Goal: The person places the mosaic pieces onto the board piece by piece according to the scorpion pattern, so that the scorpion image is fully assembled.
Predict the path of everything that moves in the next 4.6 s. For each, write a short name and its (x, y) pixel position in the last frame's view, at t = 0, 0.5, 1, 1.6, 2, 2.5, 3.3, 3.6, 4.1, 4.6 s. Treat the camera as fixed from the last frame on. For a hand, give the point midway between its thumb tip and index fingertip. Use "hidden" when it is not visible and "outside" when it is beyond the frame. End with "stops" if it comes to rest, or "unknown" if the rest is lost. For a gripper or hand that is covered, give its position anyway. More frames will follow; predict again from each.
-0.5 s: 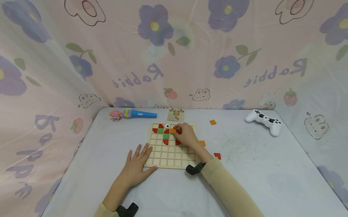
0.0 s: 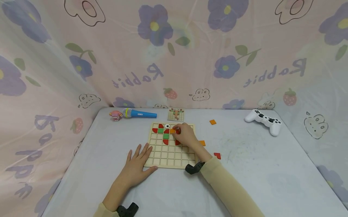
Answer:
orange square tile: (213, 122) (213, 122) (213, 122) (213, 122) (213, 122) (212, 123) (187, 132) (177, 133) (173, 137) (172, 137)
right hand: (174, 132) (178, 129) (209, 122) (217, 122) (217, 122) (215, 124) (190, 133) (179, 135) (175, 138) (175, 138)

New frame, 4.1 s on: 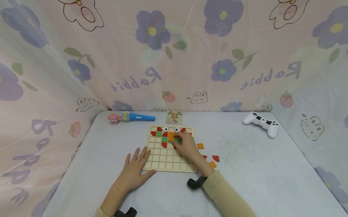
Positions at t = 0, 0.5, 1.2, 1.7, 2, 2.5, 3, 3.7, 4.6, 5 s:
orange square tile: (200, 146) (200, 146) (200, 146) (200, 146) (200, 146) (200, 146) (201, 146) (188, 141) (171, 144) (171, 145)
right hand: (173, 140) (173, 140) (173, 140) (174, 139) (188, 135) (205, 145) (204, 148) (191, 143) (173, 145) (173, 146)

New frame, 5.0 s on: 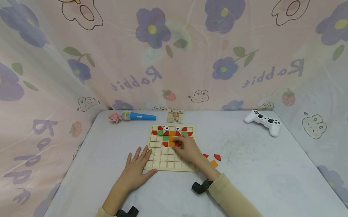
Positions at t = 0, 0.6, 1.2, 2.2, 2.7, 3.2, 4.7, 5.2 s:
orange square tile: (214, 163) (214, 163) (214, 163) (214, 164) (214, 164) (214, 163) (171, 151) (171, 151)
right hand: (174, 146) (173, 146) (195, 138) (214, 164) (215, 166) (216, 164) (172, 153) (172, 153)

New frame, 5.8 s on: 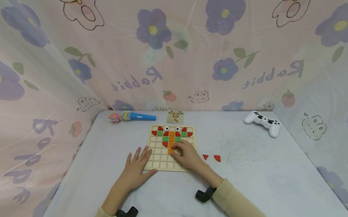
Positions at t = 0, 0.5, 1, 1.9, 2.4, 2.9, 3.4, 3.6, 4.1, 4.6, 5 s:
red quarter-circle tile: (217, 158) hidden hidden (217, 158) (217, 156) (193, 147) (172, 155) (171, 156) stops
right hand: (172, 153) (185, 146) (210, 150) (220, 160) (219, 158) (195, 151) (173, 157) stops

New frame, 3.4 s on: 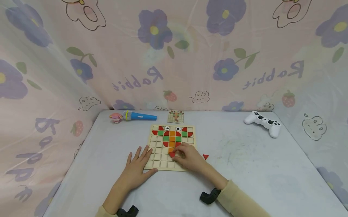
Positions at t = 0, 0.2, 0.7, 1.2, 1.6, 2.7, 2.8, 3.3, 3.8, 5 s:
red triangle tile: (206, 157) (206, 157) (206, 157) (206, 157) (206, 157) (206, 157) (206, 157) (206, 157) (206, 157) (178, 158)
right hand: (174, 157) (173, 158) (173, 159) (173, 159) (175, 158) (208, 159) (207, 159) (207, 159) (206, 158) (178, 160)

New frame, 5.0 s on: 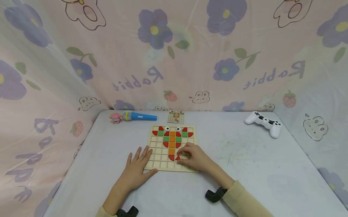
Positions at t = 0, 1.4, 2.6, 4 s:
red triangle tile: (206, 166) (206, 166) (205, 165) (181, 165)
right hand: (178, 160) (194, 152) (207, 167) (182, 167)

